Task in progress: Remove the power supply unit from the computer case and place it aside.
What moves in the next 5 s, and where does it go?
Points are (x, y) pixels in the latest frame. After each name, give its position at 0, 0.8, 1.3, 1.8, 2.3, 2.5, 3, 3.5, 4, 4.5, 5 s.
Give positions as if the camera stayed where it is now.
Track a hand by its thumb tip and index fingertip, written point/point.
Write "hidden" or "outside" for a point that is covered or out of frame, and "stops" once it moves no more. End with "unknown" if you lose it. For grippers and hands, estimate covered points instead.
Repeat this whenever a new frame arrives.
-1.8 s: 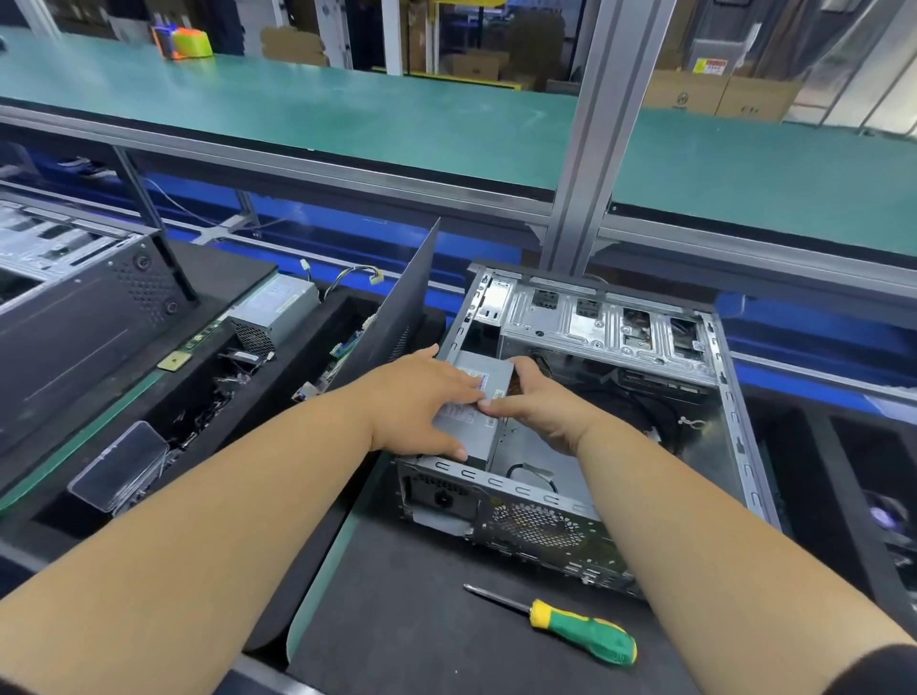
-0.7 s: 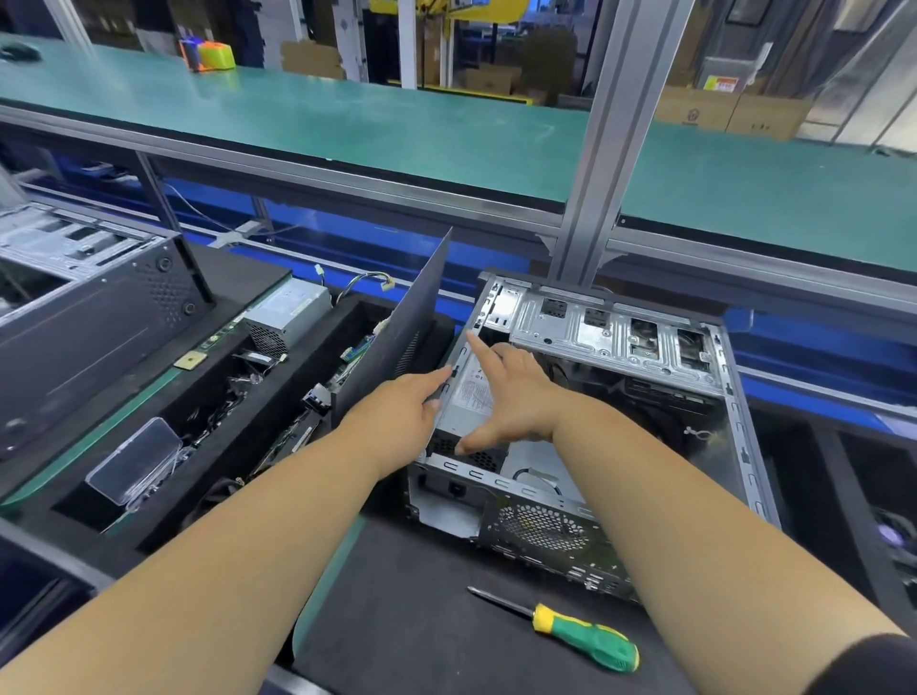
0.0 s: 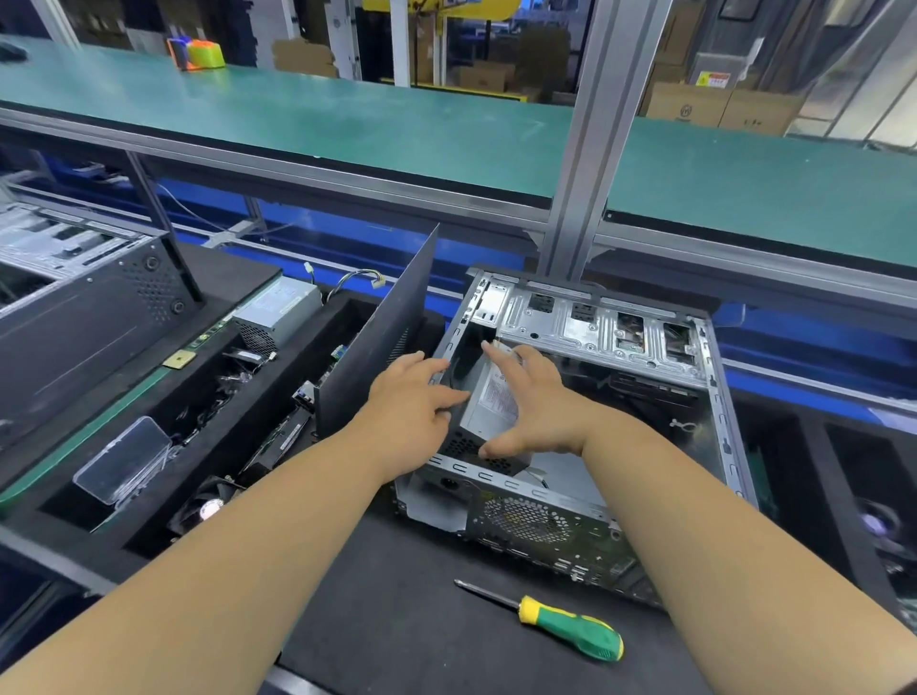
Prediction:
grey power supply unit with cables: (490, 403) (510, 411) (553, 373) (517, 346) (450, 294) (419, 278) (437, 285) (474, 328) (489, 323) (478, 264) (470, 263)
left hand: (443, 404)/(469, 387) (453, 418)/(469, 361) (533, 435)/(515, 330) (511, 370)/(466, 288) (413, 301)/(411, 296) (380, 288)/(376, 286) (406, 286)/(402, 285) (449, 331)/(424, 305) (479, 337)/(439, 290) (480, 288)/(423, 226) (453, 278)/(408, 231)
right hand: (480, 453)/(484, 338) (511, 407)/(533, 358) (619, 320)/(598, 351) (635, 380)/(608, 362) (567, 424)/(567, 396) (593, 405)/(600, 400) (567, 452)/(585, 443) (651, 453)/(640, 455) (601, 453)/(597, 450) (578, 447)/(574, 451) (547, 428)/(527, 382)

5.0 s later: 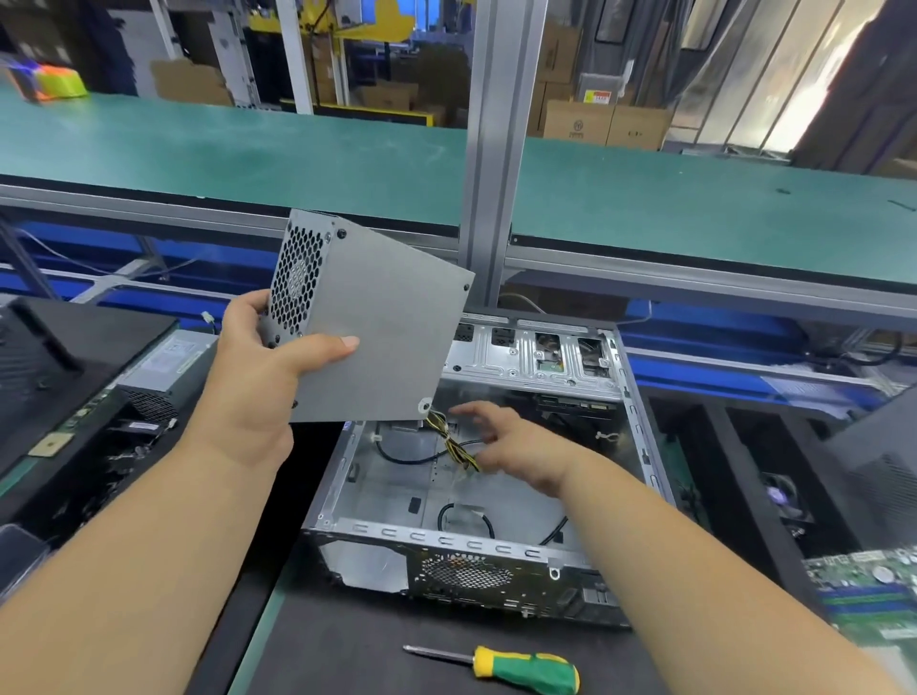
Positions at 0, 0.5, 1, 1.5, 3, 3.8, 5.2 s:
grey power supply unit with cables: (368, 318) (282, 266) (374, 381) (730, 489) (715, 420) (737, 512) (715, 490)
left hand: (350, 338)/(295, 290) (235, 301)/(247, 269) (335, 375)/(323, 383) (663, 472)/(660, 470) (698, 453)/(695, 415) (715, 462)/(712, 425) (701, 459)/(700, 417)
right hand: (478, 465)/(453, 419) (481, 381)/(492, 382) (662, 465)/(662, 423) (840, 437)/(815, 390) (699, 386)/(759, 370) (704, 468)/(750, 451) (681, 446)/(720, 420)

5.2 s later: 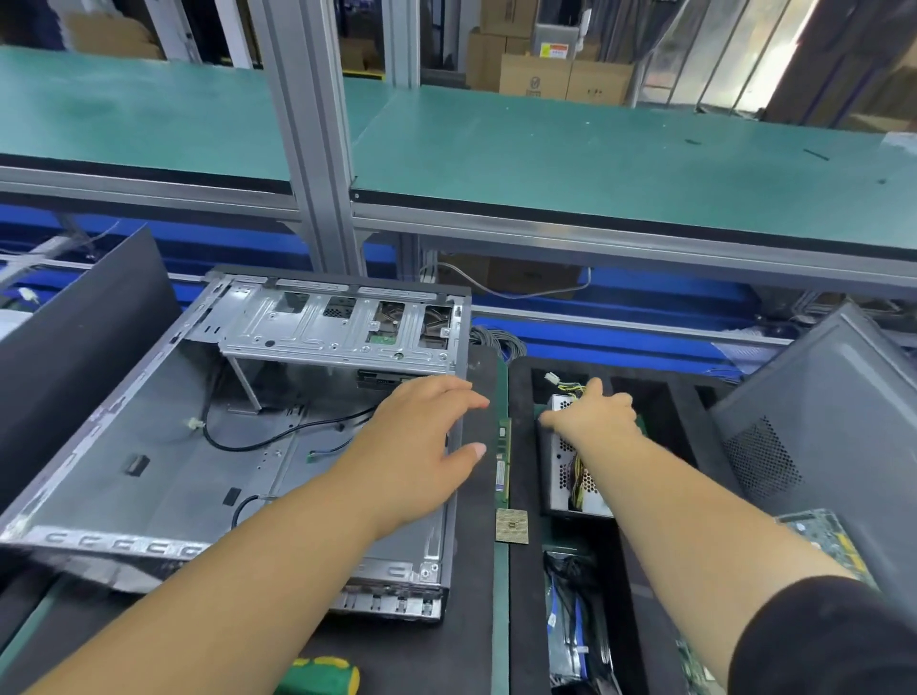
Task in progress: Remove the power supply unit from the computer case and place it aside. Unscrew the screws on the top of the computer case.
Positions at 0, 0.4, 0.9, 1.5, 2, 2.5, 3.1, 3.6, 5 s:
grey power supply unit with cables: (576, 466) (570, 462) (592, 432) stops
green and yellow screwdriver: (298, 676) (298, 676) (298, 676) (298, 676) (278, 661) (265, 644) (292, 517) (314, 422) (400, 247)
left hand: (483, 439)/(494, 391) (422, 426)/(430, 379) (402, 449)/(416, 403) outside outside outside (73, 483)/(114, 506) (187, 391)/(188, 439) (331, 344)/(348, 325)
right hand: (543, 420)/(592, 390) (530, 411)/(581, 394) (538, 386)/(568, 362) (193, 610)/(191, 598) (218, 683)/(238, 644) (213, 690)/(216, 661) (233, 561)/(230, 532) (260, 433)/(304, 431) (377, 214)/(402, 189)

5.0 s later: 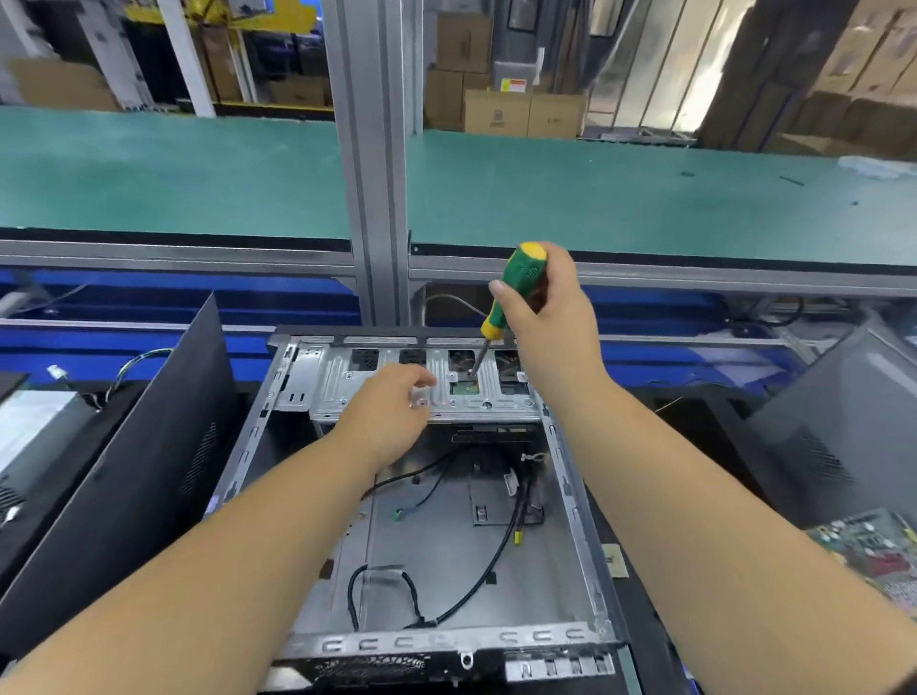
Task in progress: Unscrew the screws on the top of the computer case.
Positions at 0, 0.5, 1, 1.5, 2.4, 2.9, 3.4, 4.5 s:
green and yellow screwdriver: (503, 307) (469, 326) (464, 329) (462, 326) (486, 318) (493, 341) (472, 337) (495, 341)
left hand: (426, 403)/(438, 382) (448, 403)/(452, 389) (448, 400)/(451, 389) (447, 402)/(449, 388) (449, 410)/(446, 380) (463, 422)/(453, 385) (455, 421)/(450, 392) (404, 383)/(417, 361)
right hand: (497, 281)/(517, 256) (465, 303)/(481, 281) (455, 312)/(477, 284) (450, 298)/(470, 277) (499, 294)/(505, 254) (502, 316)/(530, 284) (476, 318)/(492, 281) (517, 305)/(531, 295)

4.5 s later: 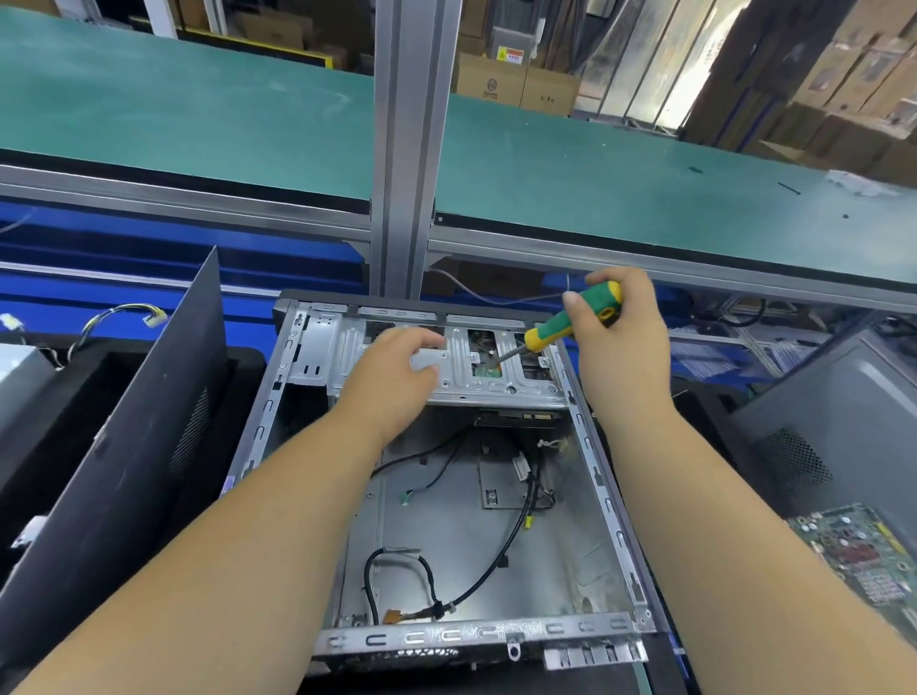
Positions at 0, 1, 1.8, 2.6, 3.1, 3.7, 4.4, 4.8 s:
green and yellow screwdriver: (555, 327) (562, 340) (530, 325) (506, 311) (506, 317) (502, 312) (501, 308) (506, 313)
left hand: (431, 363)/(446, 339) (467, 401)/(475, 382) (471, 400)/(479, 375) (474, 399)/(477, 373) (475, 399)/(476, 373) (485, 381)/(480, 370) (485, 382)/(479, 378) (486, 381)/(478, 378)
right hand: (574, 290)/(589, 280) (588, 305)/(606, 292) (531, 291)/(540, 273) (481, 259)/(514, 261) (500, 254)/(529, 268) (481, 257)/(505, 264) (502, 270)/(514, 258) (520, 264)/(505, 261)

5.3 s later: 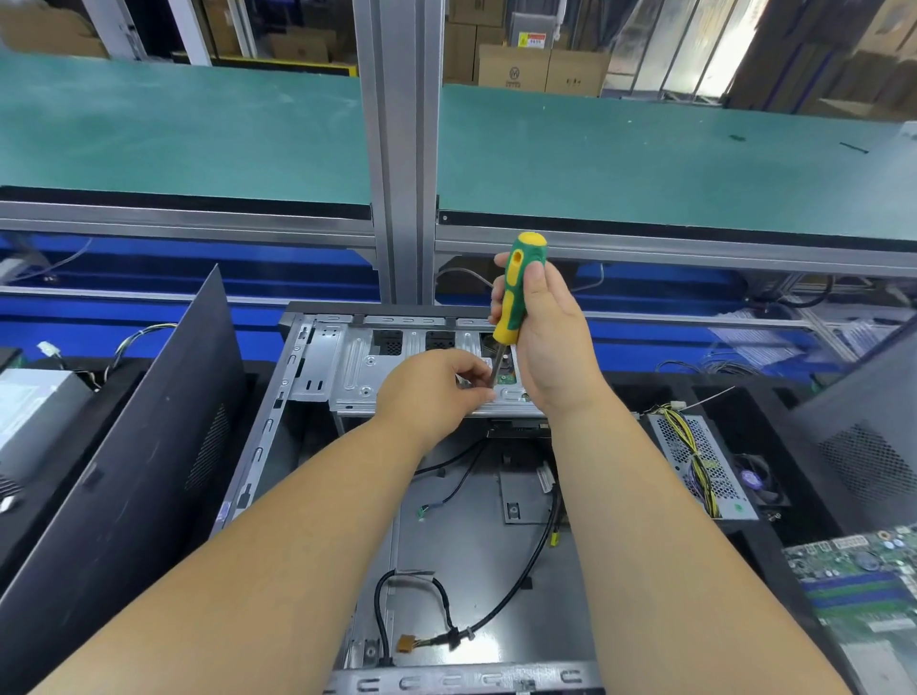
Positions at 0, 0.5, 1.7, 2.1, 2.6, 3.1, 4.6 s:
right hand: (529, 265)/(495, 263) (515, 272)/(502, 274) (520, 275)/(490, 277) (506, 286)/(496, 278) (502, 284)/(488, 278) (510, 287)/(485, 286) (497, 300)/(490, 304)

